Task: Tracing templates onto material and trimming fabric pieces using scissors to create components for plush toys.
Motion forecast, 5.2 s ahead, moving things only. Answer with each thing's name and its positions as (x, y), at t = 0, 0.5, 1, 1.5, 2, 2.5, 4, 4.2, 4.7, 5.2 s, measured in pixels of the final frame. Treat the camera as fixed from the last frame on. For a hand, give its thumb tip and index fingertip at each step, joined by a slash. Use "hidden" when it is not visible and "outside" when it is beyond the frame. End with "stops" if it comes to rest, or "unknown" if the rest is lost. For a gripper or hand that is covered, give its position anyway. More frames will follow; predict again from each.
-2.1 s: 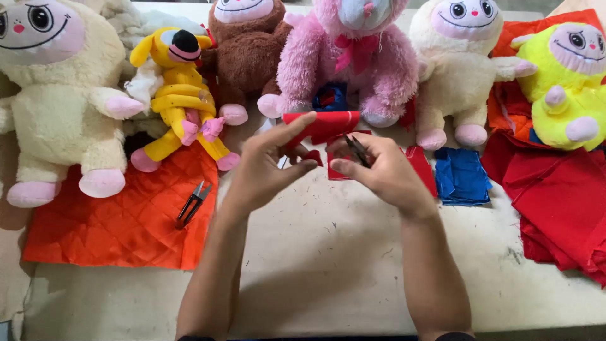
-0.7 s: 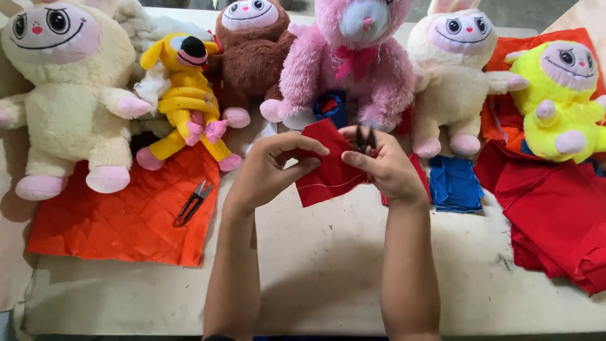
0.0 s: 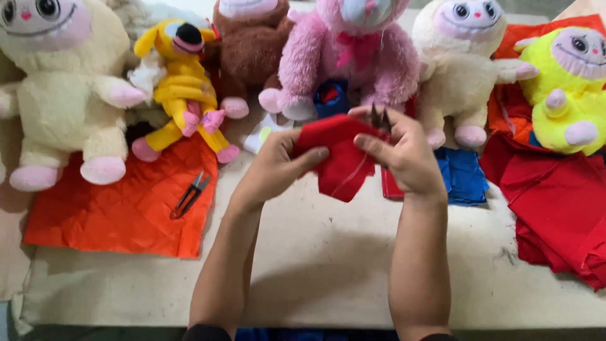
red fabric piece: (339, 154) (327, 137) (318, 124) (281, 103) (271, 99) (279, 104) (281, 101) (281, 101) (285, 100) (276, 101)
black thread snips: (381, 122) (381, 118) (373, 123) (341, 144) (329, 142) stops
left hand: (328, 154)/(329, 151) (316, 126)/(323, 124) (330, 144)/(325, 128) (307, 125)/(283, 103) (302, 120)/(262, 89) (310, 125)/(269, 92) (315, 124)/(268, 89) (315, 124)/(269, 90) (320, 128)/(274, 92) (309, 122)/(263, 91)
right hand: (350, 135)/(352, 109) (362, 124)/(361, 120) (347, 124)/(351, 123) (342, 118)/(324, 148) (331, 134)/(313, 140) (329, 130)/(312, 144) (330, 131)/(319, 138) (331, 132)/(319, 138) (332, 131)/(324, 122) (331, 132)/(331, 125)

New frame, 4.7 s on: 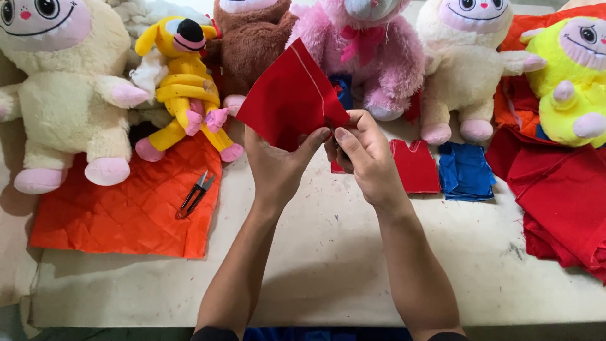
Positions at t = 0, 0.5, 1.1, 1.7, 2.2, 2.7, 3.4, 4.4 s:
red fabric piece: (292, 99) (282, 100) (291, 102) (290, 103) (297, 105) (302, 108) (307, 109) (325, 125)
black thread snips: (336, 144) (337, 144) (338, 142) (338, 142) (341, 140) (346, 138) (351, 138) (362, 147)
left hand: (328, 127)/(280, 91) (316, 121)/(268, 90) (321, 122)/(274, 88) (324, 124)/(267, 83) (329, 126)/(265, 77) (333, 132)/(274, 79) (339, 136)/(278, 80) (321, 146)/(308, 112)
right hand: (340, 129)/(331, 120) (338, 131)/(338, 123) (340, 129)/(338, 121) (342, 128)/(344, 114) (345, 126)/(344, 111) (350, 125)/(347, 116) (356, 126)/(356, 117) (360, 124)/(341, 117)

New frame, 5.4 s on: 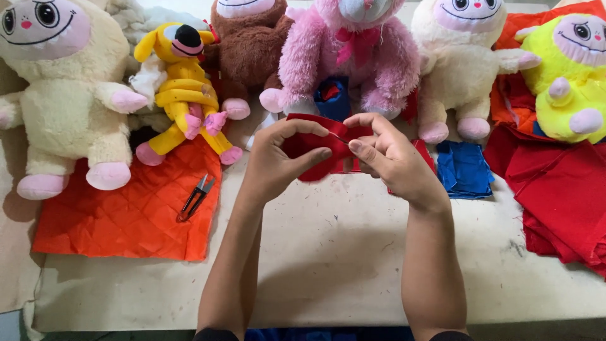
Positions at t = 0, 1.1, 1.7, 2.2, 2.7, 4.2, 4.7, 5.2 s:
red fabric piece: (312, 147) (315, 158) (309, 159) (312, 160) (314, 162) (317, 168) stops
black thread snips: (347, 143) (340, 145) stops
left hand: (328, 151)/(325, 126) (327, 157)/(326, 118) (324, 161)/(324, 119) (328, 164)/(330, 123) (331, 168)/(333, 122) (329, 168)/(335, 123) (332, 172)/(334, 118) (333, 174)/(333, 112)
right hand: (351, 142)/(340, 120) (345, 145)/(341, 126) (341, 148)/(339, 127) (344, 147)/(342, 128) (342, 147)/(340, 127) (346, 148)/(342, 133) stops

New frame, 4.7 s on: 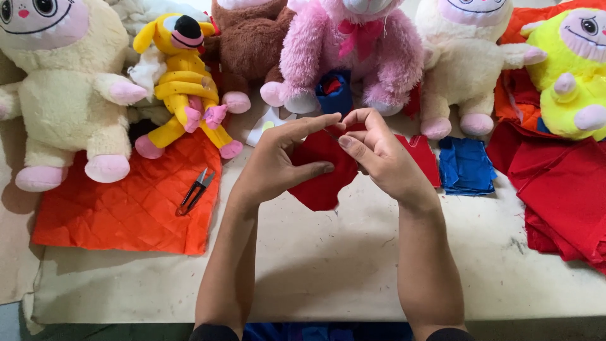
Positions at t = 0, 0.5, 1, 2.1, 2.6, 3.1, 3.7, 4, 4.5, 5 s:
red fabric piece: (318, 165) (319, 165) (321, 168) (319, 173) (319, 174) (321, 174) (319, 176) (332, 188) (325, 188) (332, 177)
black thread snips: (339, 140) (338, 140) (337, 141) (335, 149) (332, 149) (336, 148) (385, 143) (372, 146) stops
left hand: (334, 165)/(337, 110) (334, 167)/(336, 104) (338, 177)/(340, 106) (332, 182)/(336, 106) (328, 183)/(335, 111) (330, 184)/(336, 113) (336, 181)/(337, 105) (346, 198)/(352, 114) (336, 193)/(349, 134) (338, 171)/(345, 159)
right hand: (346, 143)/(342, 128) (343, 138)/(340, 125) (342, 142)/(340, 127) (339, 148)/(339, 131) (335, 149)/(337, 132) (338, 147)/(339, 134) (363, 148)/(359, 134) (342, 154)/(341, 145) (349, 156)/(348, 160) (350, 147)/(346, 151)

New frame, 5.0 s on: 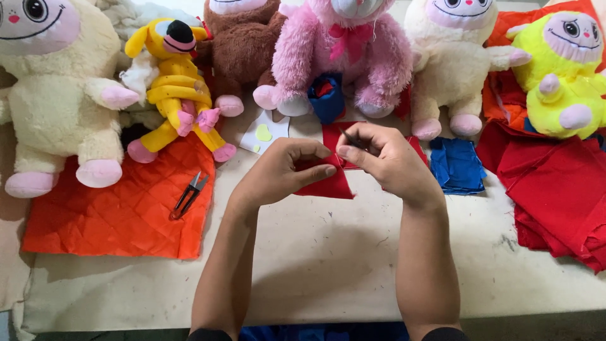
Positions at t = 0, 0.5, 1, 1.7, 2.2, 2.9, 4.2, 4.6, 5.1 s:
red fabric piece: (324, 178) (321, 160) (321, 163) (320, 182) (319, 183) (316, 183) (306, 201) stops
black thread snips: (360, 147) (358, 150) (353, 151) (347, 160) (346, 163) (358, 148) (365, 120) (364, 118) (348, 147)
narrow red fabric strip: hidden hidden hidden hidden hidden hidden (335, 161) (323, 151) (322, 145)
left hand: (330, 173)/(336, 161) (327, 150)/(335, 128) (327, 158)/(335, 129) (331, 163)/(339, 144) (329, 165)/(335, 152) (326, 163)/(335, 147) (331, 163)/(339, 136) (324, 148)/(335, 130) (321, 156)/(330, 126)
right hand: (341, 149)/(337, 152) (352, 149)/(342, 150) (346, 147)/(339, 154) (346, 141)/(339, 166) (342, 143)/(342, 172) (360, 121)/(350, 153) (348, 127)/(348, 130) (359, 126)/(349, 133) (350, 144)/(350, 171)

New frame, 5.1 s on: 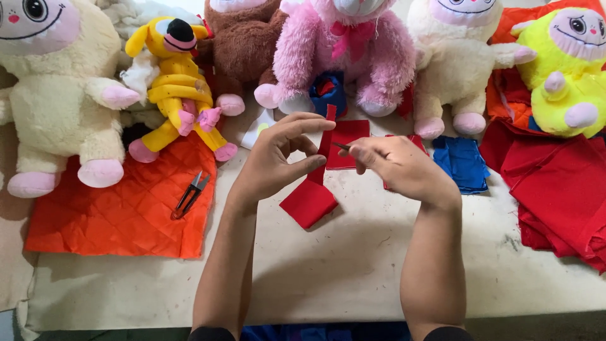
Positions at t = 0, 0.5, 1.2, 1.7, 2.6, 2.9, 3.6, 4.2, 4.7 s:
black thread snips: (350, 149) (348, 150) (346, 156) (355, 127) (361, 123) (360, 124) (356, 129) (351, 143) (350, 149)
narrow red fabric strip: (324, 147) (328, 151) (324, 136) (331, 130) (331, 152) (337, 144) (337, 156) (324, 138) (325, 136)
left hand: (323, 158)/(332, 127) (327, 169)/(337, 132) (327, 162)/(328, 109) (332, 163)/(331, 109) (329, 156)/(338, 127) (331, 156)/(338, 143) (331, 165)/(344, 154) (324, 156)/(334, 127) (324, 162)/(334, 125)
right hand: (353, 146)/(352, 173) (348, 145)/(345, 162) (349, 152)/(345, 167) (329, 146)/(330, 141) (338, 138)/(339, 135) (339, 136)/(342, 135) (338, 134)/(338, 145) (357, 135)/(354, 162) (351, 145)/(350, 164)

